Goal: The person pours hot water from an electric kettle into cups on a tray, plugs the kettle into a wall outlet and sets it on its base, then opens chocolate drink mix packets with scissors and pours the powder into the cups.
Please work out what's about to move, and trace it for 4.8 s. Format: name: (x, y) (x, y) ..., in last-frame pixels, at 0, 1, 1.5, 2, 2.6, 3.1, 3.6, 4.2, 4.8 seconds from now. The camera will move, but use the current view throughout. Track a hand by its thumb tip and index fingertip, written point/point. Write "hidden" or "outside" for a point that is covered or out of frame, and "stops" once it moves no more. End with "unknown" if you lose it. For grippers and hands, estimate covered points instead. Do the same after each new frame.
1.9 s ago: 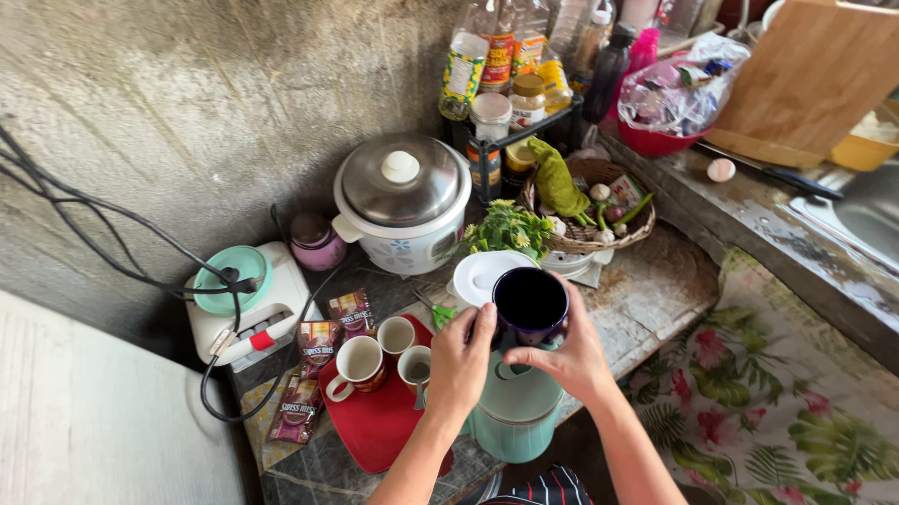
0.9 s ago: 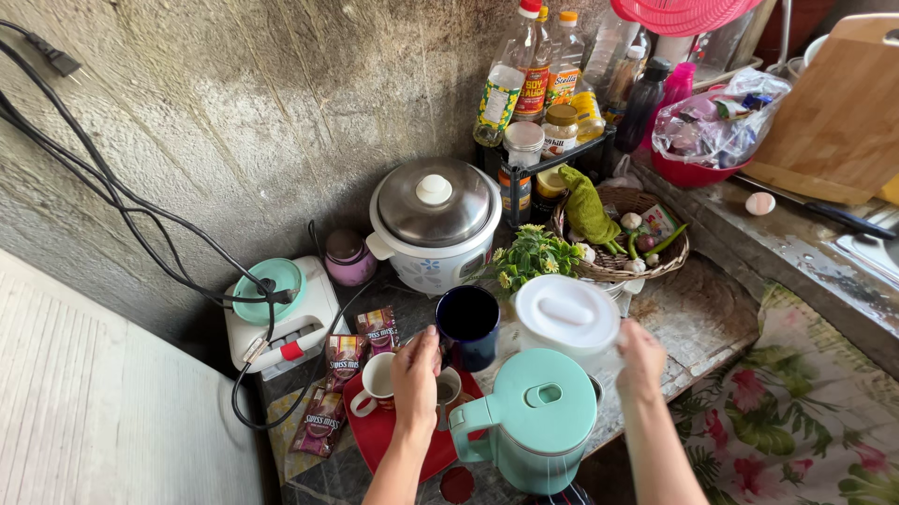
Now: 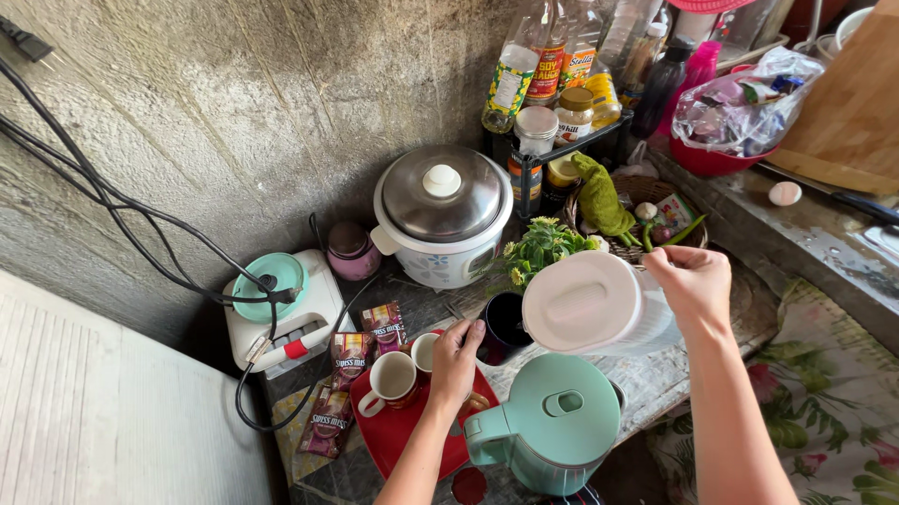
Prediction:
dark blue mug: (504, 327) (500, 339) (500, 342) (500, 345) (498, 344) (495, 349) (470, 322) (499, 308) (649, 401)
white lidded plastic pitcher: (598, 304) (580, 302) (576, 303) (569, 304) (568, 304) (568, 305) (555, 312) (547, 321) (547, 321)
left hand: (481, 320)/(470, 344) (477, 331)/(476, 351) (475, 334)/(475, 355) (474, 336)/(477, 357) (473, 336)/(481, 351) (471, 340)/(480, 355) (439, 323)/(450, 338) (454, 306)/(456, 337) (583, 387)/(584, 415)
right hand: (653, 253)/(652, 268) (632, 247)/(633, 262) (624, 248)/(623, 253) (617, 250)/(619, 252) (610, 250)/(618, 259) (609, 253)/(612, 265) (610, 295)/(616, 303) (625, 318)/(631, 290) (603, 435)/(679, 361)

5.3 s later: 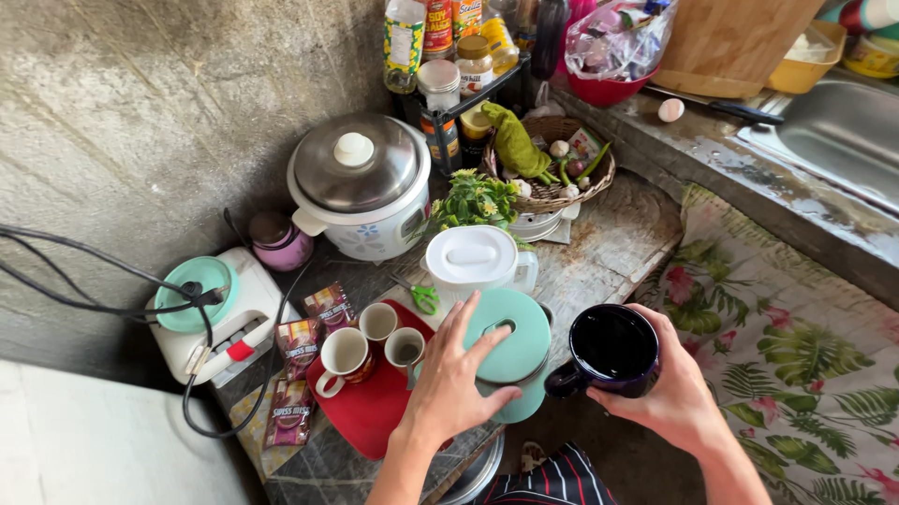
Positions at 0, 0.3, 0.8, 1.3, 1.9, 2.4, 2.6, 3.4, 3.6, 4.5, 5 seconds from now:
dark blue mug: (612, 349) (597, 348) (561, 346) (538, 347) (579, 338) (506, 275) (460, 269) (405, 290) (416, 290) (446, 291) (447, 294)
white lidded plastic pitcher: (472, 264) (472, 264) (472, 264) (472, 264) (472, 264) (472, 264) (472, 264) (492, 282) (516, 259) (505, 240) (499, 237)
left hand: (516, 398)/(506, 330) (496, 382)/(475, 327) (479, 388)/(455, 333) (478, 388)/(454, 333) (497, 379)/(468, 325) (448, 286)/(463, 300) (418, 278)/(427, 296) (368, 307)/(376, 305) (380, 306)/(390, 321) (415, 291)/(412, 316) (416, 294)/(413, 320)
right hand: (595, 392)/(629, 307) (588, 392)/(610, 305) (569, 389)/(554, 292) (569, 387)/(527, 299) (579, 386)/(583, 296) (477, 327)/(531, 235) (480, 332)/(487, 228) (543, 262)/(538, 262) (569, 231)/(571, 244) (550, 186)/(555, 194) (539, 186)/(544, 194)

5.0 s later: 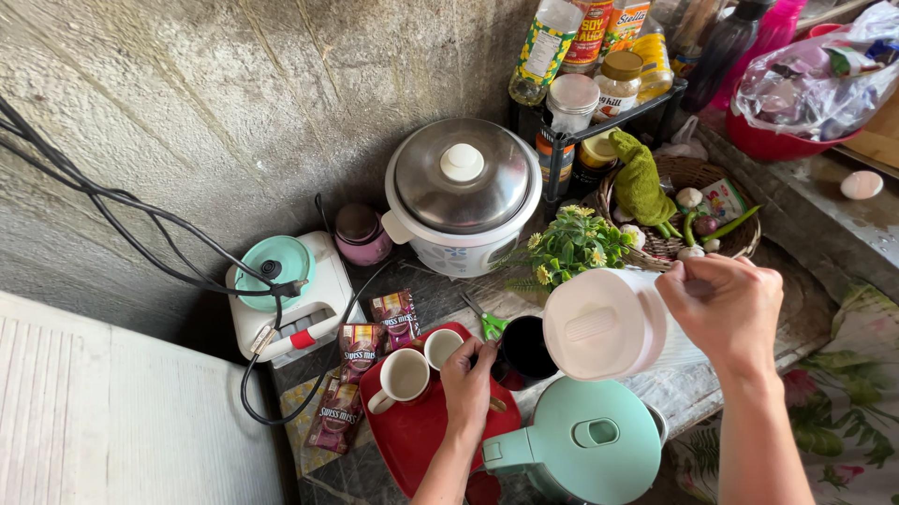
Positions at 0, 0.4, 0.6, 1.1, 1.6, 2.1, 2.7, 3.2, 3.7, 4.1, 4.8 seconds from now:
dark blue mug: (525, 351) (523, 352) (523, 352) (522, 354) (523, 357) (523, 356) (522, 356) (499, 332) (488, 348) (551, 418) outside
white lidded plastic pitcher: (615, 324) (614, 323) (613, 322) (603, 325) (597, 324) (596, 323) (601, 321) (608, 318) (586, 347) stops
left hand: (491, 341)/(482, 370) (489, 341)/(483, 369) (487, 343)/(485, 369) (486, 342)/(484, 370) (487, 350)/(489, 373) (487, 348)/(491, 371) (485, 348)/(486, 373) (459, 335)/(457, 353) (441, 349)/(449, 353) (493, 399)/(482, 435) outside
right hand: (679, 269)/(682, 279) (670, 264)/(683, 279) (667, 265)/(685, 283) (661, 266)/(673, 283) (657, 265)/(672, 286) (657, 264)/(669, 283) (662, 261)/(673, 277) (677, 297)/(673, 302) (667, 306)/(660, 307) (650, 475)/(664, 432) outside

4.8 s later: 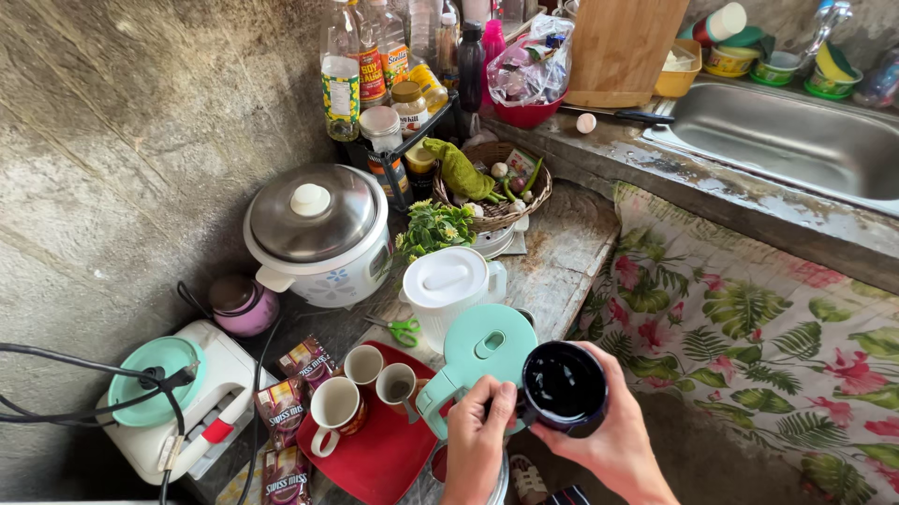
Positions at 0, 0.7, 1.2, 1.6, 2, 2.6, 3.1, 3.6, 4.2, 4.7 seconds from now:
dark blue mug: (565, 387) (588, 356) (562, 340) (542, 339) (522, 341) (572, 319) (543, 318) (514, 313) stops
mint green electric kettle: (486, 356) (490, 364) (485, 362) (486, 361) (488, 360) (502, 361) (498, 373) (498, 381) (504, 383) (530, 401)
left hand: (508, 385)/(507, 416) (507, 400)/(487, 348) (487, 393)/(453, 341) (487, 391)/(454, 343) (490, 392)/(457, 344) (531, 354)/(501, 297) (449, 374)/(461, 403) (467, 426)/(465, 433) (466, 365)/(454, 346) (464, 383)/(461, 384)
right hand: (536, 426)/(574, 345) (574, 395)/(598, 315) (572, 383)/(552, 293) (570, 373)/(524, 302) (559, 370)/(518, 302) (571, 350)/(571, 291) (545, 345)/(542, 296) (540, 349)/(552, 335) (530, 439)/(496, 428) (611, 397)/(598, 417)

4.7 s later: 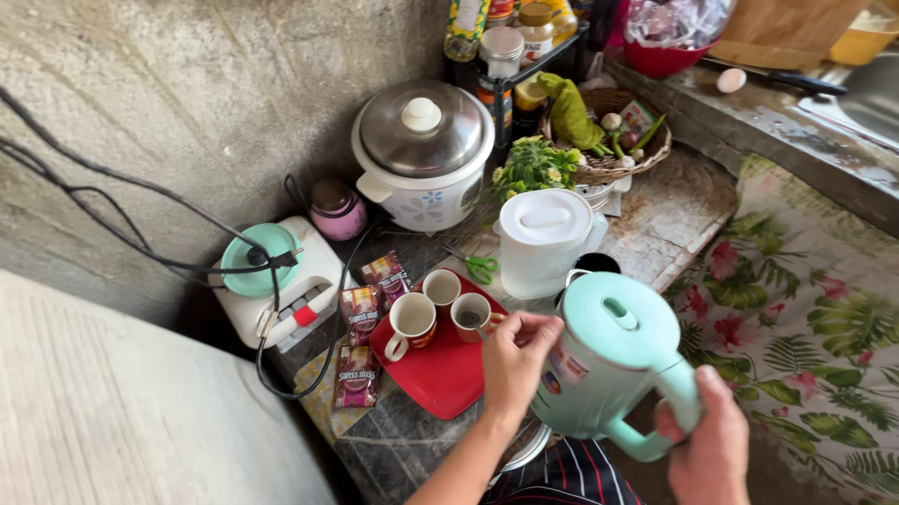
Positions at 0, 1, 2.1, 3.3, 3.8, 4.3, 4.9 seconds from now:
mint green electric kettle: (607, 358) (781, 145) (802, 56) (796, 59) (812, 115) (735, 102) (414, 147)
green cloth rag: (569, 114) (569, 114) (728, 99) (648, 177) (632, 247) hidden hidden
left hand: (556, 321)/(549, 323) (581, 108)/(594, 75) (739, 119)/(725, 94) (635, 150)/(627, 140) (646, 222)/(620, 208) (586, 181)/(593, 164) (357, 253)/(356, 232)
right hand: (706, 372)/(684, 388) outside/(894, 179) outside/(887, 77) outside/(875, 94) outside (894, 105)/(841, 150) (542, 89)/(539, 124)

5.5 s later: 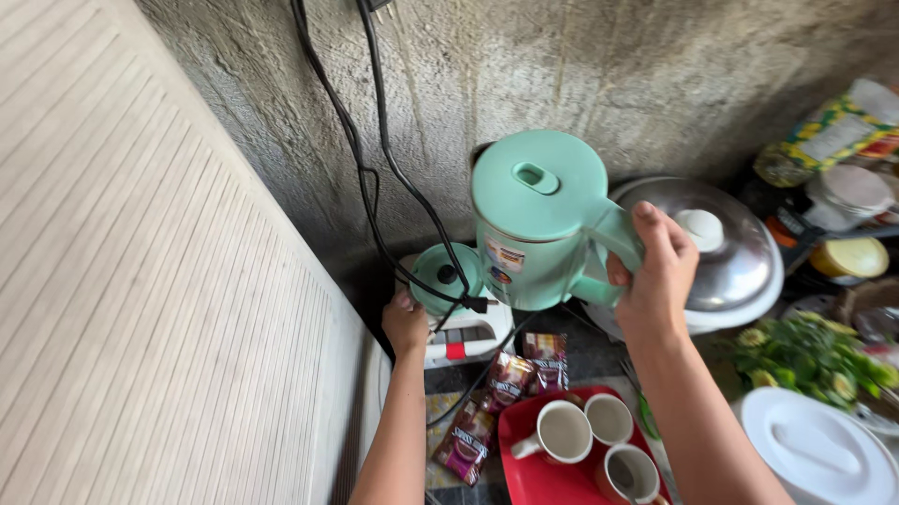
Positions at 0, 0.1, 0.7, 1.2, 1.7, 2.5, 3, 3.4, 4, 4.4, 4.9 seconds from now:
mint green electric kettle: (538, 219) (516, 205) (468, 217) (468, 215) (468, 218) (477, 221) (462, 214) (476, 228) (454, 230) (448, 230) (449, 242)
black power cord with plug: (393, 168) (393, 168) (393, 168) (371, 170) (324, 194) (315, 194) (306, 194) stops
left hand: (418, 303)/(410, 291) (416, 301)/(408, 291) (425, 294)/(424, 285) (474, 297)/(457, 303) (377, 264)/(373, 283) (391, 273)/(376, 288) (423, 304)/(394, 301) (431, 312)/(402, 306) (438, 299)/(424, 300) (419, 234)/(397, 211) (409, 237)/(398, 229)
right hand: (645, 206)/(632, 226) (618, 184)/(607, 203) (543, 177)/(540, 198) (539, 165)/(530, 186) (536, 164)/(530, 185) (550, 194)/(544, 217) (517, 192)/(520, 204) (536, 208)/(542, 221) (510, 169)/(498, 177) (491, 143)/(488, 163) (527, 157)/(522, 171)

